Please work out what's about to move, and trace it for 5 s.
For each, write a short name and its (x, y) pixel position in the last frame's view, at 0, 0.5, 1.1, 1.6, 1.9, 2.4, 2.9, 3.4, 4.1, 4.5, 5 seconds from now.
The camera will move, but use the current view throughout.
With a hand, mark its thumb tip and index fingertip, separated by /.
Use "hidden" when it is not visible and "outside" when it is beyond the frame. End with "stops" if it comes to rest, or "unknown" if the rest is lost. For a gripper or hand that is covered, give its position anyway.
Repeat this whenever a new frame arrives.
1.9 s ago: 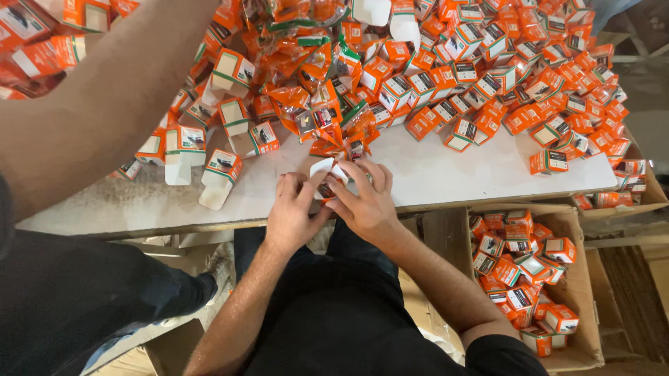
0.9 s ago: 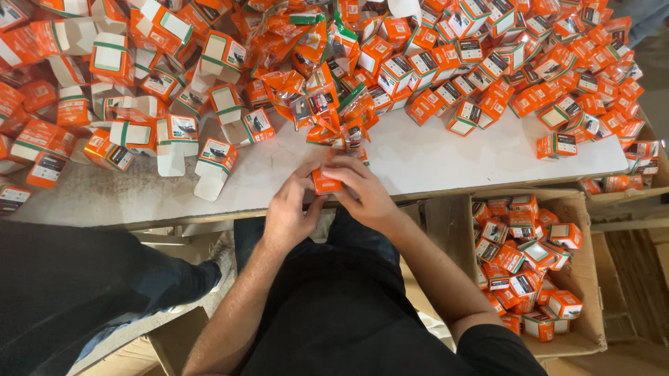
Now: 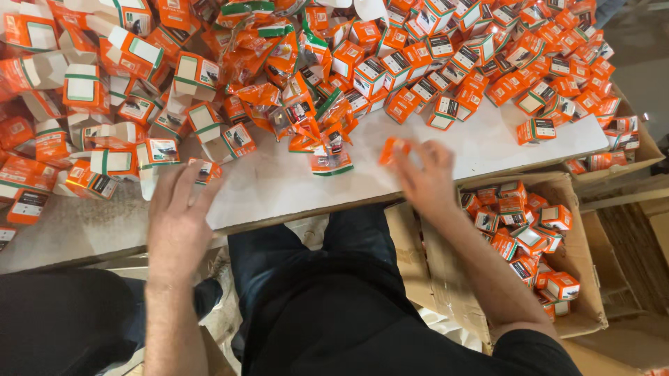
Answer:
small orange carton: (393, 151) (424, 119) stops
small orange carton: (204, 172) (248, 186) (291, 181) (309, 191) (307, 191) (305, 176) (306, 183) (307, 180) (313, 180) (315, 185) (309, 184)
orange plastic packet: (331, 164) (322, 168) (342, 198) (329, 195) (325, 185) (330, 185) (306, 194) (304, 186) hidden hidden hidden
left hand: (203, 214)/(225, 180) (260, 206)/(245, 169) (303, 198)/(275, 165) (305, 217)/(305, 188) (309, 219)/(299, 190) (309, 195)/(293, 164) (311, 200)/(302, 172) (313, 202)/(292, 174) (313, 200)/(302, 184) (312, 201)/(298, 184) (309, 203)/(306, 190)
right hand: (396, 165)/(394, 148) (318, 186)/(318, 144) (346, 190)/(331, 176) (326, 192)/(323, 181) (324, 183)/(323, 174) (330, 195)/(332, 153) (318, 199)/(312, 174) (317, 186)/(312, 181) (324, 181)/(318, 169) (322, 202)/(312, 181) (318, 203)/(312, 187)

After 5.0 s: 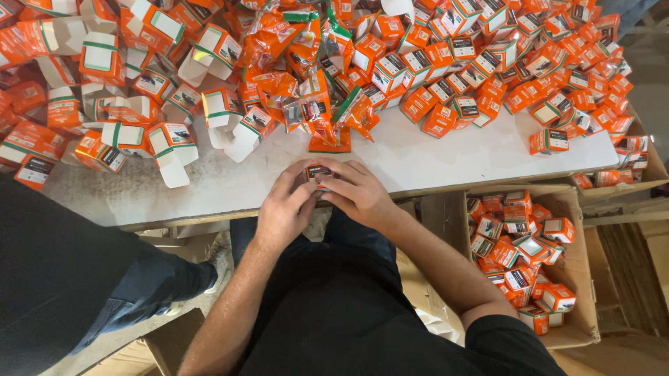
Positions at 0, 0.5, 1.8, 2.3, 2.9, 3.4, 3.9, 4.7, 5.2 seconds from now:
small orange carton: (319, 176) (406, 120) stops
small orange carton: (254, 126) (256, 126) (284, 168) (314, 195) hidden hidden hidden hidden hidden
small orange carton: (174, 144) (174, 144) (174, 144) (174, 144) (174, 144) (174, 144) (186, 163) (322, 176) (321, 180)
orange plastic packet: (329, 141) (329, 141) (364, 178) (337, 198) (350, 217) (359, 230) (358, 215) (357, 187) (357, 171)
left hand: (316, 195)/(315, 182) (230, 158)/(255, 130) (288, 198)/(302, 162) (292, 180)/(295, 158) (320, 243)/(324, 232) (171, 176)/(178, 135) (197, 182)/(191, 160) (316, 202)/(306, 184) (328, 200)/(319, 163)
right hand: (326, 196)/(321, 180) (403, 138)/(405, 118) (362, 172)/(367, 171) (318, 203)/(315, 177) (335, 232)/(337, 224) (345, 227)/(343, 224) (321, 240)/(322, 233) (340, 179)/(343, 174) (350, 191)/(357, 156)

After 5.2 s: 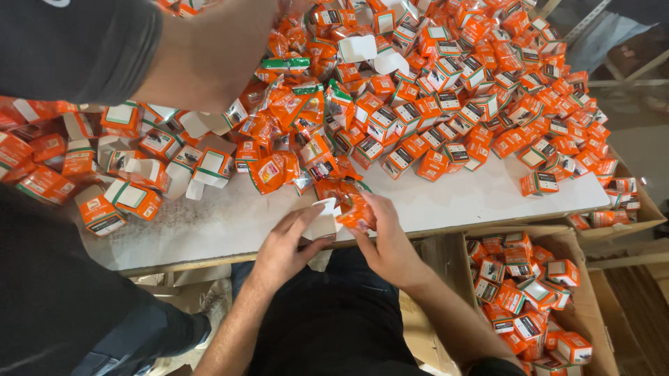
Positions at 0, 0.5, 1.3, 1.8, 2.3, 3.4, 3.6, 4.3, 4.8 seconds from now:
small orange carton: (320, 221) (321, 218) (325, 218) (324, 224) (333, 229) hidden hidden hidden hidden
small orange carton: (213, 167) (213, 167) (213, 167) (213, 167) (213, 167) (210, 179) (274, 210) (322, 221) (332, 217)
orange plastic packet: (355, 213) (323, 226) hidden hidden hidden hidden hidden hidden hidden
orange plastic packet: (340, 190) (340, 190) (340, 190) (340, 190) (340, 190) (351, 206) (347, 188) (360, 211) (365, 215)
left hand: (327, 243)/(318, 206) (326, 243)/(316, 214) (319, 245)/(321, 224) (321, 244)/(305, 229) (292, 248)/(300, 230) (232, 196)/(199, 165) (281, 233)/(264, 195) (321, 243)/(316, 216) (318, 248)/(318, 224)
right hand: (349, 233)/(354, 198) (330, 228)/(327, 213) (334, 242)/(329, 219) (330, 243)/(326, 223) (341, 240)/(337, 225) (342, 230)/(356, 220) (342, 211)/(349, 189) (363, 219)/(358, 205) (341, 218)/(344, 209)

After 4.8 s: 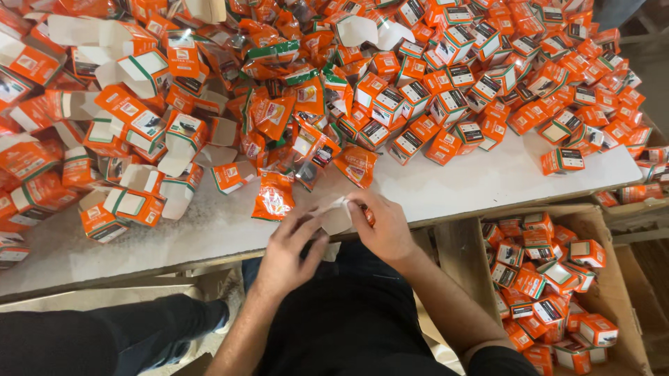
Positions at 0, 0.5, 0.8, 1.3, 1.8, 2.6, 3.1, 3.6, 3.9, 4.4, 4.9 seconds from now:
small orange carton: (332, 218) (330, 216) (330, 212) (328, 207) (325, 207) (333, 205) (333, 210) (330, 206) (338, 209) hidden hidden
small orange carton: (229, 176) (229, 176) (229, 176) (229, 176) (229, 176) (229, 176) (229, 176) (229, 176) (229, 176) (232, 179) (233, 190)
orange plastic packet: (368, 215) (368, 215) (367, 214) (338, 207) hidden hidden hidden hidden hidden hidden hidden
orange plastic packet: (355, 165) (355, 165) (355, 165) (355, 165) (355, 165) (355, 165) (355, 165) (355, 165) (355, 165) (355, 165) (358, 193)
left hand: (326, 240)/(324, 216) (322, 243)/(324, 214) (335, 231)/(328, 198) (332, 235)/(326, 199) (331, 233)/(319, 204) (327, 229)/(328, 207) (329, 225)/(314, 210) (325, 225)/(324, 214) (323, 233)/(327, 221) (230, 197)/(223, 163) (236, 206)/(214, 184)
right hand: (347, 209)/(350, 199) (347, 213)/(344, 200) (366, 229)/(372, 197) (338, 233)/(332, 209) (332, 230)/(329, 206) (350, 219)/(341, 194) (345, 225)/(331, 200) (340, 223)/(327, 207) (344, 228)/(333, 212) (378, 165)/(379, 142) (348, 198)/(360, 183)

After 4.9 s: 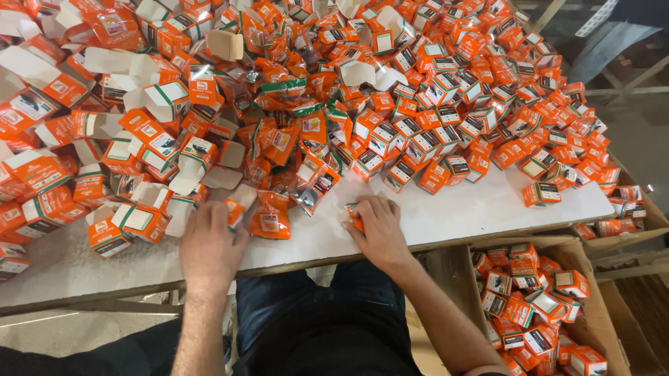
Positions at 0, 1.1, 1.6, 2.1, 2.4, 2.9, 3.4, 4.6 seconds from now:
small orange carton: (235, 210) (331, 239) (331, 228) (323, 230) (326, 228) (325, 228) (332, 227) (328, 234)
orange plastic packet: (355, 216) (356, 232) (359, 225) (335, 215) (329, 233) (325, 236) hidden hidden
left hand: (236, 226)/(218, 204) (305, 258)/(315, 241) (333, 246)/(320, 220) (331, 249)/(321, 211) (332, 248)/(326, 214) (331, 249)/(320, 222) (329, 248)/(327, 231) (323, 252)/(323, 242)
right hand: (345, 223)/(356, 208) (347, 236)/(344, 216) (347, 238)/(356, 204) (359, 253)/(346, 232) (337, 239)/(331, 222) (332, 238)/(328, 221) (338, 242)/(342, 212) (334, 254)/(329, 233)

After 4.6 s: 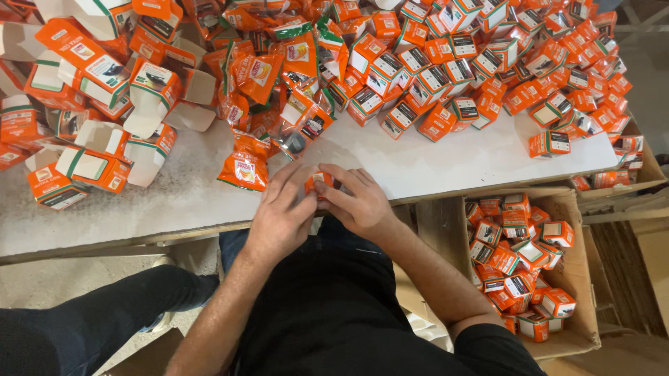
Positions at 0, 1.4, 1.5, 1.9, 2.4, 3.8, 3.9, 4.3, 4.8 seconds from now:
small orange carton: (154, 87) (173, 70) (203, 98) (306, 207) (316, 202) (306, 175) (309, 174) (314, 182) (315, 183)
orange plastic packet: (245, 164) (328, 201) (333, 209) (354, 240) (345, 204) (305, 177) (307, 180) (307, 185) hidden
left hand: (313, 204)/(312, 194) (173, 87)/(163, 62) (193, 102)/(191, 78) (297, 198)/(294, 188) (305, 198)/(296, 197) (318, 201)/(305, 162) (317, 200)/(306, 164) (318, 203)/(301, 175) (319, 204)/(311, 187)
right hand: (324, 206)/(320, 185) (308, 205)/(323, 198) (320, 196)/(320, 188) (334, 222)/(329, 213) (326, 194)/(330, 177) (313, 195)/(314, 173) (318, 195)/(316, 171) (312, 213)/(314, 177) (340, 192)/(339, 166)

